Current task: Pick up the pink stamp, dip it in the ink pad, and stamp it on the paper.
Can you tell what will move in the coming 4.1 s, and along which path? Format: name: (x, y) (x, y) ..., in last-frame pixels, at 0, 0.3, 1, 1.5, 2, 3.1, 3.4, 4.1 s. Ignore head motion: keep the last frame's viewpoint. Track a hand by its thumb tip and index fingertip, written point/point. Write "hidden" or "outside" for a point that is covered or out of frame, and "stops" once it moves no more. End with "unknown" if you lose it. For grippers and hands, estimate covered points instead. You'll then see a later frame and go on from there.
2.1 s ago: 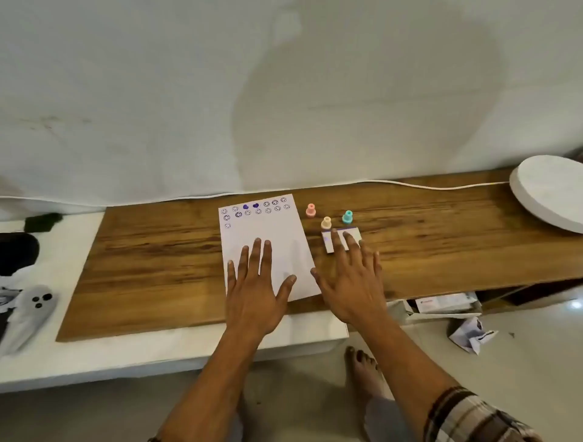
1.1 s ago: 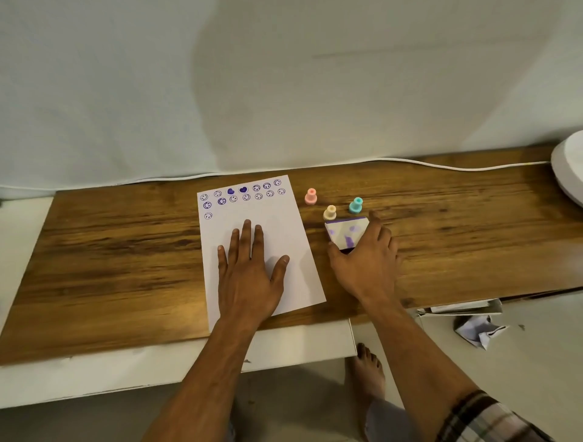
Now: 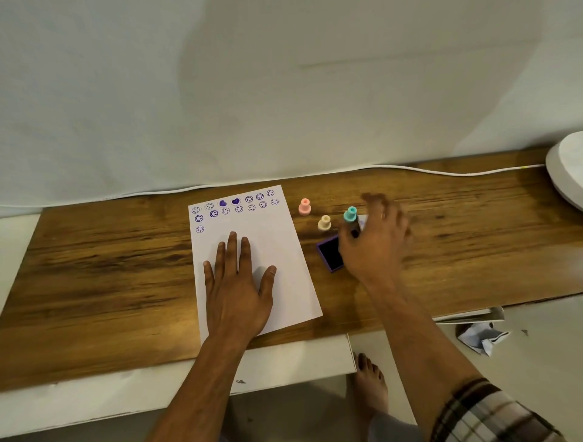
pink stamp: (304, 206) (304, 206) (297, 251) (292, 254) (319, 240) (301, 229) (214, 214) (207, 224)
small pink stamp cap: hidden hidden (289, 252) (281, 255) (257, 252) (233, 258) (211, 259) (212, 261)
white ink-stained pad lid: (363, 222) (384, 226) stops
left hand: (272, 268)/(241, 235) (273, 271)/(243, 237) (293, 267)/(288, 242) (282, 264)/(279, 246) (257, 260)/(255, 248) (238, 267)/(232, 252) (214, 261)/(211, 251) (212, 262)/(210, 251)
right hand: (333, 223)/(353, 200) (289, 225)/(293, 211) (301, 250)/(300, 239) (293, 256)/(295, 243) (322, 245)/(325, 227) (299, 238)/(296, 223) (208, 218)/(210, 212) (208, 220)/(203, 215)

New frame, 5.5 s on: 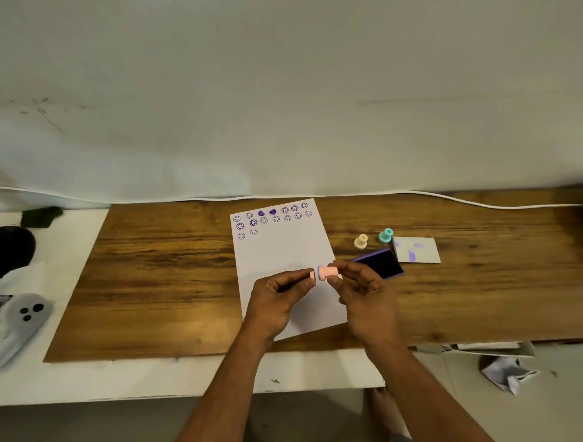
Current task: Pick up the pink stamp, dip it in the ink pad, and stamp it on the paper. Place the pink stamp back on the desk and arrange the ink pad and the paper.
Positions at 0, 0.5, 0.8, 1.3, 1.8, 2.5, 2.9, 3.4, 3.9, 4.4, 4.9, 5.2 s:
pink stamp: (328, 272) (323, 273) (323, 274) (343, 232) (354, 219) stops
white ink-stained pad lid: (416, 250) (416, 250) (416, 250) (416, 250) (416, 250) (413, 243) (383, 260) (378, 259) (382, 261) (384, 263) (391, 263) (392, 261)
purple ink pad: (380, 264) (380, 264) (380, 264) (380, 264) (380, 264) (380, 264) (380, 264) (376, 251) (380, 252) (383, 250) stops
left hand: (310, 282)/(309, 269) (310, 280)/(308, 268) (312, 281)/(310, 269) (307, 271)/(302, 257) (306, 281)/(299, 265) (304, 278)/(296, 261) (299, 274)/(290, 256) (297, 273)/(286, 254) stops
right hand: (330, 278)/(335, 265) (326, 277)/(330, 263) (325, 279)/(329, 265) (346, 229)/(347, 221) (360, 216)/(361, 197) (391, 241)/(446, 233) (357, 259)/(410, 244) (356, 261)/(403, 245) (359, 260)/(405, 249) (358, 263)/(405, 249) (363, 272)/(396, 258) (361, 271)/(396, 253)

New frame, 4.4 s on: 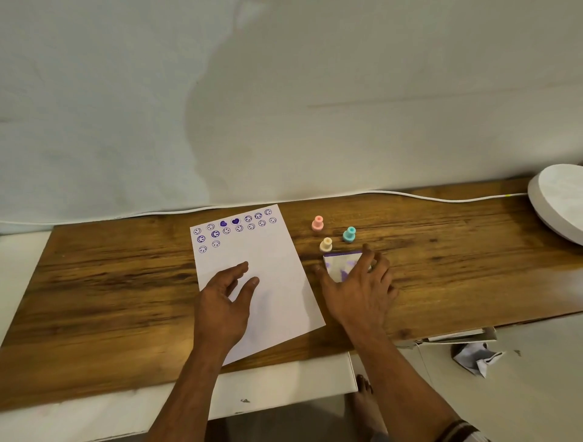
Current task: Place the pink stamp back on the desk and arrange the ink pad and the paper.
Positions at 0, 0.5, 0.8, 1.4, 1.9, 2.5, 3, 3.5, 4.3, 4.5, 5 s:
white paper with purple stamp marks: (255, 280) (255, 280) (255, 280) (251, 275) (252, 274) (255, 264) (259, 261) (258, 258) (257, 259) (260, 277) (259, 279)
left hand: (256, 282)/(245, 264) (255, 281)/(243, 263) (256, 283)/(243, 265) (242, 289)/(197, 266) (221, 277)/(211, 271) (215, 277)/(214, 266) (217, 276)/(217, 265) (217, 274)/(215, 263) (217, 273)/(215, 261) (228, 281)/(221, 265) (230, 290)/(221, 269)
right hand: (323, 267)/(369, 249) (329, 276)/(361, 259) (326, 276)/(360, 254) (258, 315)/(272, 278) (257, 316)/(272, 280) (304, 258)/(306, 253) (308, 255)/(312, 252) (306, 252)/(311, 250) (304, 253)/(308, 252) (299, 261)/(300, 257) (292, 291)/(288, 263)

